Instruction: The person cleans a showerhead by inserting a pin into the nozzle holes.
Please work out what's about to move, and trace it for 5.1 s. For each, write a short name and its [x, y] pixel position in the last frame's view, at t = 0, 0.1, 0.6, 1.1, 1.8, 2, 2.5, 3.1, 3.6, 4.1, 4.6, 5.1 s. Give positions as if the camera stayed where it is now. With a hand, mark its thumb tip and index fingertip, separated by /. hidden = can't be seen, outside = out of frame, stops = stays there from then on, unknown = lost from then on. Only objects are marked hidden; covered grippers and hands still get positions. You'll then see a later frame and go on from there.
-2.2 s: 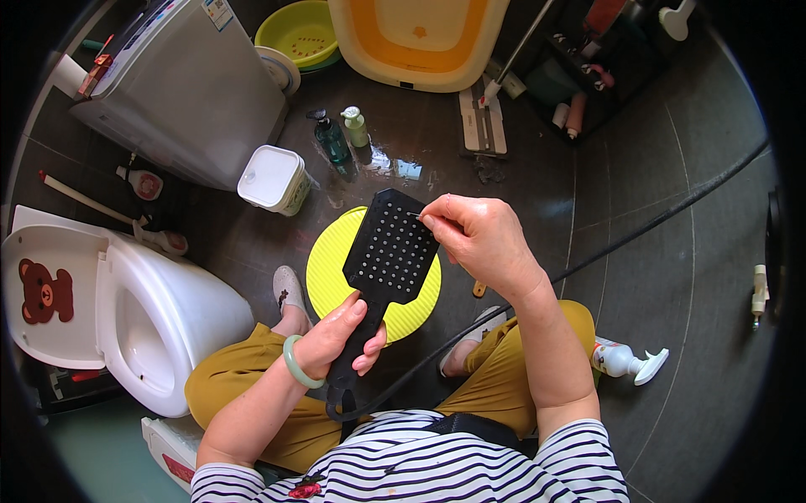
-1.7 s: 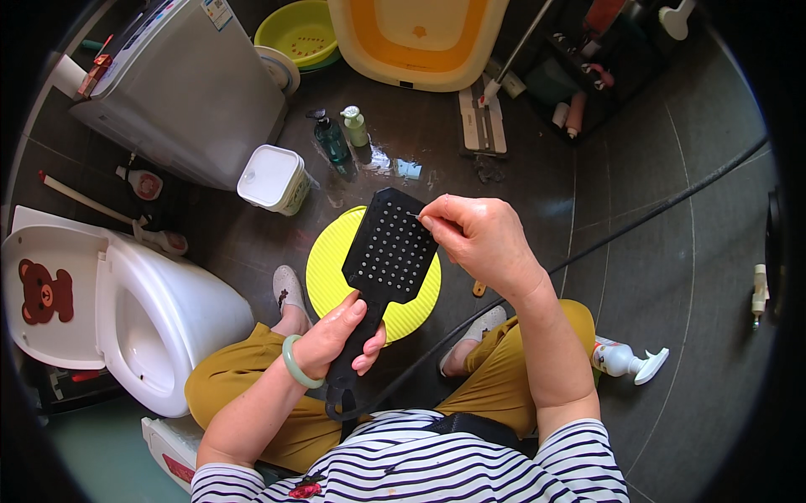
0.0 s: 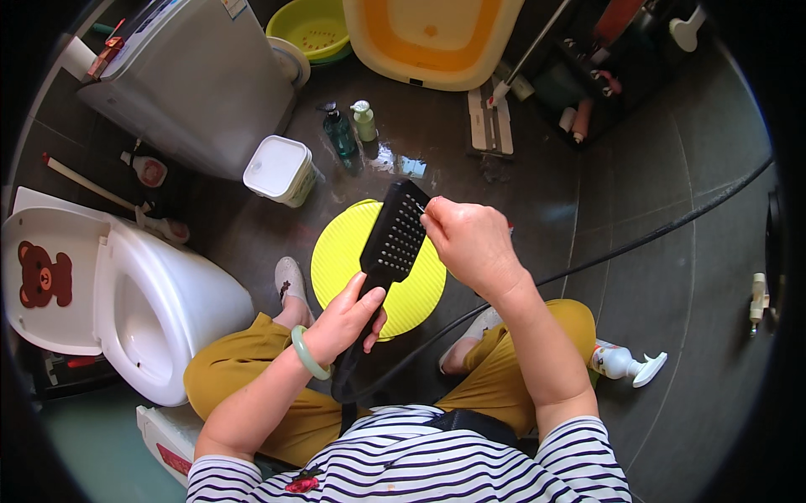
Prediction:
black handheld showerhead: [390, 248] [401, 261] [383, 245] [385, 250] [387, 252] [390, 252] [387, 246] [385, 248] stops
metal pin with red thread: [419, 207] [433, 219] [422, 196] [421, 209] [426, 213] [428, 215] [424, 209] [419, 209] [425, 206] [425, 210] stops
left hand: [371, 272]/[376, 266] [375, 279]/[376, 265] [345, 253]/[364, 299] [347, 265]/[373, 290] [358, 274]/[373, 282] [362, 274]/[371, 289] [363, 274]/[370, 273] [359, 266]/[373, 277] [337, 254]/[357, 309] [341, 262]/[362, 304] stops

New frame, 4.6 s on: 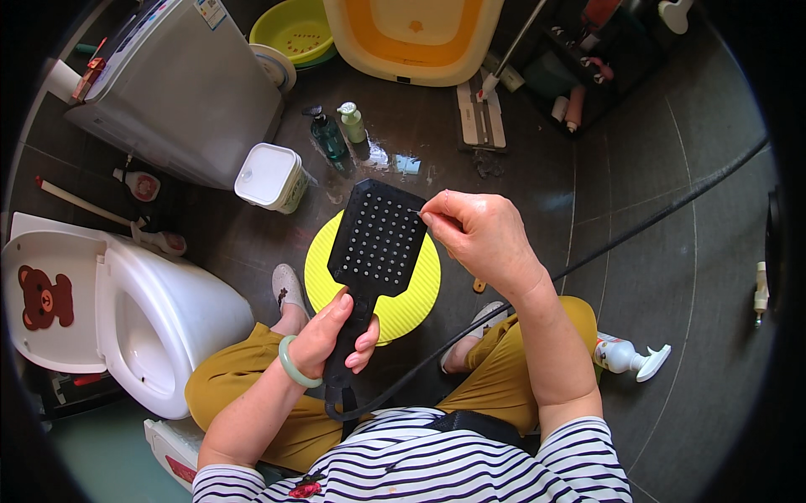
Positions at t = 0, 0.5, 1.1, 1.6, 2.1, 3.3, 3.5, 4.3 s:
left hand: [335, 268]/[352, 317] [337, 269]/[355, 313] [336, 272]/[371, 293] [340, 271]/[356, 317] [358, 281]/[366, 283] [322, 262]/[351, 311] stops

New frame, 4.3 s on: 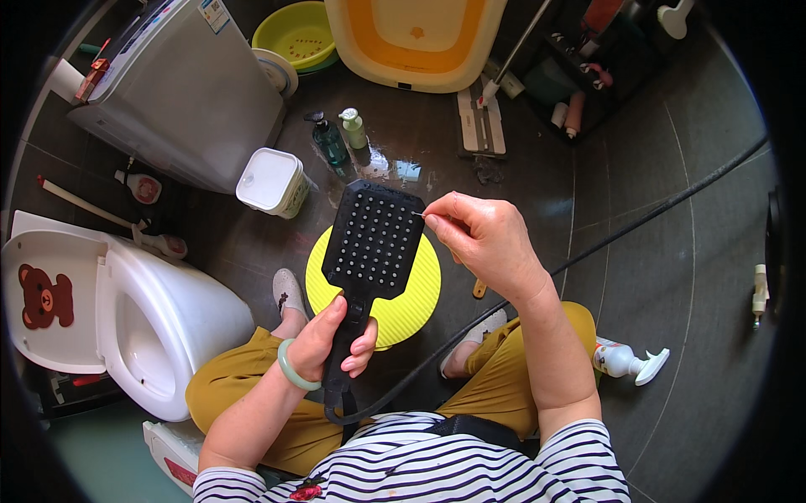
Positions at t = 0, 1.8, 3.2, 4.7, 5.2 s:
left hand: [325, 267]/[350, 321] [329, 268]/[347, 328] [345, 283]/[362, 301] [330, 270]/[347, 329] [329, 272]/[351, 325]

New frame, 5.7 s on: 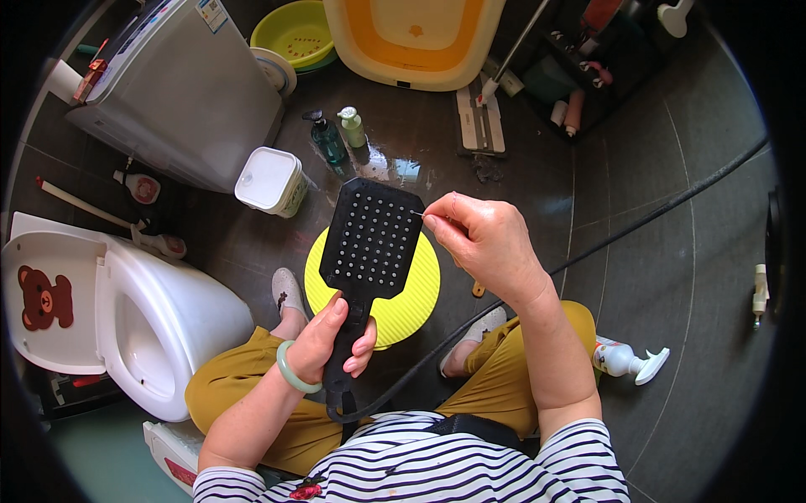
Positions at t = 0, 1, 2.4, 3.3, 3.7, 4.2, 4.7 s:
black handheld showerhead: [369, 254] [375, 258] [383, 252] [368, 252] [384, 263] stops
metal pin with red thread: [418, 214] [423, 219] [425, 216] [414, 206] [398, 222] stops
left hand: [329, 272]/[351, 324] [344, 281]/[362, 302] [360, 280]/[366, 284] [333, 260]/[357, 301] [345, 274]/[369, 313] [351, 286]/[375, 291] [355, 288]/[376, 296]
right hand: [422, 201]/[425, 198] [425, 203]/[430, 204] [419, 200]/[424, 212] [414, 199]/[416, 205] [401, 207]/[400, 202] [397, 214]/[402, 211] [402, 214]/[404, 210]

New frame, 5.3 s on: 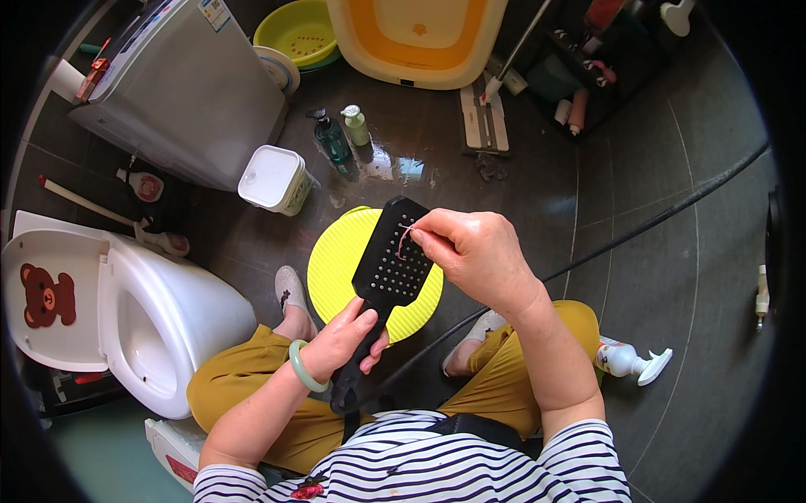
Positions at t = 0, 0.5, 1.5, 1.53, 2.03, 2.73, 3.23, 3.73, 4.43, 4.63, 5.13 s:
black handheld showerhead: [390, 267] [392, 270] [368, 243] [355, 238] [305, 205] [263, 205] [292, 200] [292, 195] [316, 203] [330, 221] [375, 255]
metal pin with red thread: [405, 228] [413, 229] [408, 209] [413, 208] [374, 260] [387, 262] [415, 235] [437, 217] [380, 276] [418, 242] [386, 216]
left hand: [366, 288]/[373, 298] [372, 294]/[379, 287] [350, 259]/[360, 263] [339, 251]/[352, 260] [338, 249]/[332, 221] [309, 224]/[293, 217] [333, 227]/[309, 213] [333, 221]/[311, 205] [354, 250]/[331, 221] [348, 259]/[358, 263] [361, 299]/[379, 289]
right hand: [409, 213]/[411, 209] [411, 221]/[419, 220] [405, 200]/[411, 207] [409, 200]/[413, 208] [371, 242]/[366, 267] [385, 246]/[392, 264] [417, 217]/[415, 229] [443, 198]/[440, 203] [380, 266]/[379, 257] [413, 225]/[416, 220] [395, 213]/[396, 212]

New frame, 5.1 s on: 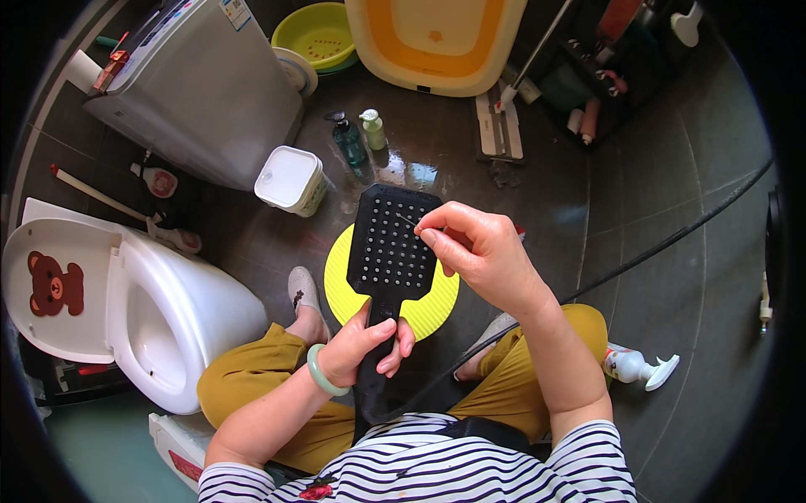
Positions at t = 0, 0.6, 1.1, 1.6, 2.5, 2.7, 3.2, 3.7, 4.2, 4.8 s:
black handheld showerhead: [393, 258] [394, 261] [395, 262] [395, 262] [402, 264] [403, 263] [413, 269] [411, 264] [410, 258] [393, 254]
metal pin with red thread: [407, 220] [409, 224] [411, 224] [411, 224] [428, 232] [430, 232] [446, 239] [441, 229] [443, 225] [429, 214]
left hand: [379, 301]/[395, 292] [384, 305]/[395, 297] [384, 305]/[396, 297] [385, 304]/[396, 298] [396, 306]/[388, 293] [397, 307]/[388, 288] [394, 307]/[384, 272] [395, 303]/[379, 267] [396, 302]/[386, 275] [379, 291]/[386, 279]
right hand: [416, 217]/[416, 216] [422, 221]/[418, 214] [424, 220]/[417, 217] [424, 219]/[417, 217] [436, 222]/[433, 215] [437, 218]/[436, 213] [446, 218]/[452, 218] [442, 213]/[446, 210] [440, 208]/[444, 208] [437, 211]/[438, 208]

